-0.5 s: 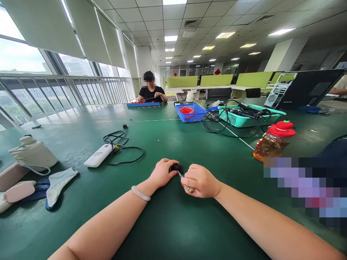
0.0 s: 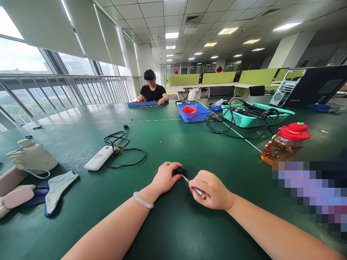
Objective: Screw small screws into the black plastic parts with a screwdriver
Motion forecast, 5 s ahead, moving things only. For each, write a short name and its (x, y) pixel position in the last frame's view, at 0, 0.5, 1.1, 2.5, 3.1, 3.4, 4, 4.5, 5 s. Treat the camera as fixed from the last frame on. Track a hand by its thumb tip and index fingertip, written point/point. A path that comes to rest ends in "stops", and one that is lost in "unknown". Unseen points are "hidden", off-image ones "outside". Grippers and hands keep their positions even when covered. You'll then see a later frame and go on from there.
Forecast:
screwdriver with clear handle: (194, 188) (197, 184) (195, 187) (194, 188) (195, 186) (196, 186) (203, 169) (201, 172) (202, 176)
right hand: (194, 187)/(191, 190) (197, 183)/(195, 185) (194, 186)/(190, 188) (193, 187)/(189, 190) (193, 187)/(189, 190) (194, 185)/(189, 188) (201, 167)/(197, 169) (198, 170)/(196, 173) (198, 173)/(196, 179)

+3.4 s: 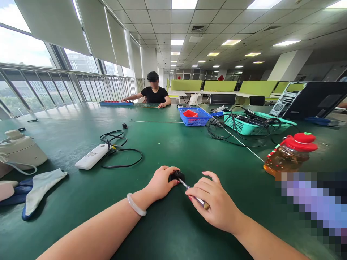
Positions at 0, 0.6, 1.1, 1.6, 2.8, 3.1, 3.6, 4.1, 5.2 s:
screwdriver with clear handle: (195, 194) (203, 176) (201, 179) (201, 184) (201, 182) (206, 175) (203, 174) (200, 180) (207, 176)
black plastic housing: (177, 176) (178, 177) (177, 178) (178, 177) (179, 175) (177, 179) (178, 180) (175, 178) (113, 191)
left hand: (177, 181)/(181, 171) (177, 181)/(180, 170) (177, 183)/(181, 171) (178, 184)/(181, 172) (178, 179)/(183, 170) (169, 174)/(176, 169) (181, 184)/(185, 174) (178, 184)/(182, 168) (119, 192)/(120, 193)
right hand: (193, 193)/(188, 196) (201, 173)/(197, 175) (198, 176)/(195, 179) (198, 180)/(195, 187) (198, 181)/(193, 183) (204, 172)/(199, 175) (200, 174)/(196, 173) (200, 177)/(196, 183) (209, 169)/(202, 177)

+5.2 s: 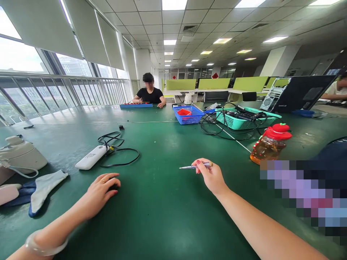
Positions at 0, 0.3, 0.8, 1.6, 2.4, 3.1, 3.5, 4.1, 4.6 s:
screwdriver with clear handle: (196, 167) (197, 166) (196, 167) (197, 167) (197, 167) (196, 168) (195, 168) (190, 173) (189, 185)
black plastic housing: (113, 187) (102, 182) (103, 182) (98, 186) (103, 186) (103, 185) (124, 188) (177, 171) (176, 171)
left hand: (118, 188)/(119, 189) (103, 170)/(102, 171) (100, 175)/(102, 171) (99, 189)/(101, 177) (84, 195)/(87, 186) (110, 187)/(109, 179) (125, 191)/(126, 181) (180, 174)/(181, 166) (178, 175)/(179, 168)
right hand: (197, 161)/(192, 168) (196, 161)/(193, 168) (196, 161)/(193, 168) (196, 161)/(192, 168) (196, 161)/(192, 169) (195, 162)/(192, 169) (194, 163)/(190, 170) (186, 176)/(185, 176) (182, 188)/(187, 191)

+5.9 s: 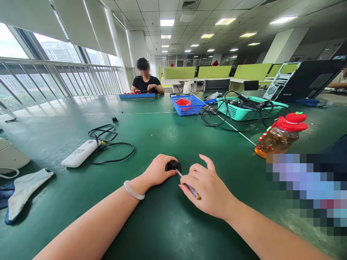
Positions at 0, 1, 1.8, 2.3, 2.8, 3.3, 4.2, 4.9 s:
screwdriver with clear handle: (189, 186) (189, 184) (191, 182) (192, 182) (189, 182) (195, 174) (198, 171) (195, 173)
right hand: (183, 184)/(185, 189) (187, 185)/(189, 190) (189, 181)/(191, 187) (187, 181)/(189, 186) (186, 183)/(187, 188) (191, 171)/(192, 177) (192, 166)/(194, 177) (188, 171)/(189, 178)

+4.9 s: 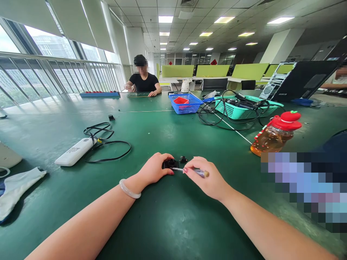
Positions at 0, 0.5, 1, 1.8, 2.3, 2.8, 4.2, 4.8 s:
screwdriver with clear handle: (192, 171) (195, 165) (204, 156) (207, 156) (201, 158) stops
black plastic housing: (171, 164) (169, 161) (170, 164) (176, 173) (102, 186) (78, 188) (79, 188) (82, 188)
left hand: (173, 171)/(174, 160) (173, 164)/(175, 156) (164, 158)/(166, 158) (180, 177)/(182, 171) (111, 190)/(112, 181) (69, 188)/(73, 176) (78, 192)/(86, 182) (67, 183)/(77, 182)
right hand: (185, 169)/(185, 176) (191, 160)/(190, 168) (203, 146)/(201, 159) (209, 145)/(204, 157) (201, 149)/(197, 161) stops

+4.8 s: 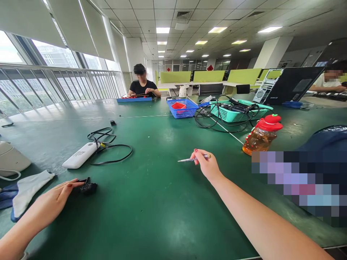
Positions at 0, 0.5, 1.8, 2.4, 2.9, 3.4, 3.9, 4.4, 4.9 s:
screwdriver with clear handle: (195, 159) (194, 159) (194, 160) (192, 159) (195, 169) (184, 179) (180, 183) (182, 176) (183, 175)
black plastic housing: (89, 188) (91, 188) (93, 188) (127, 190) (172, 162) (171, 163) stops
left hand: (76, 183)/(83, 182) (78, 191)/(85, 178) (90, 189)/(103, 178) (125, 192)/(131, 182) (175, 165)/(175, 159) (172, 167)/(175, 158) (171, 165)/(173, 157) stops
right hand: (194, 149)/(192, 161) (193, 150)/(192, 162) (193, 150)/(192, 162) (191, 153)/(190, 163) (189, 166)/(191, 174) (177, 176)/(179, 182) (172, 183)/(176, 183) (175, 174)/(178, 178) (176, 172)/(179, 176)

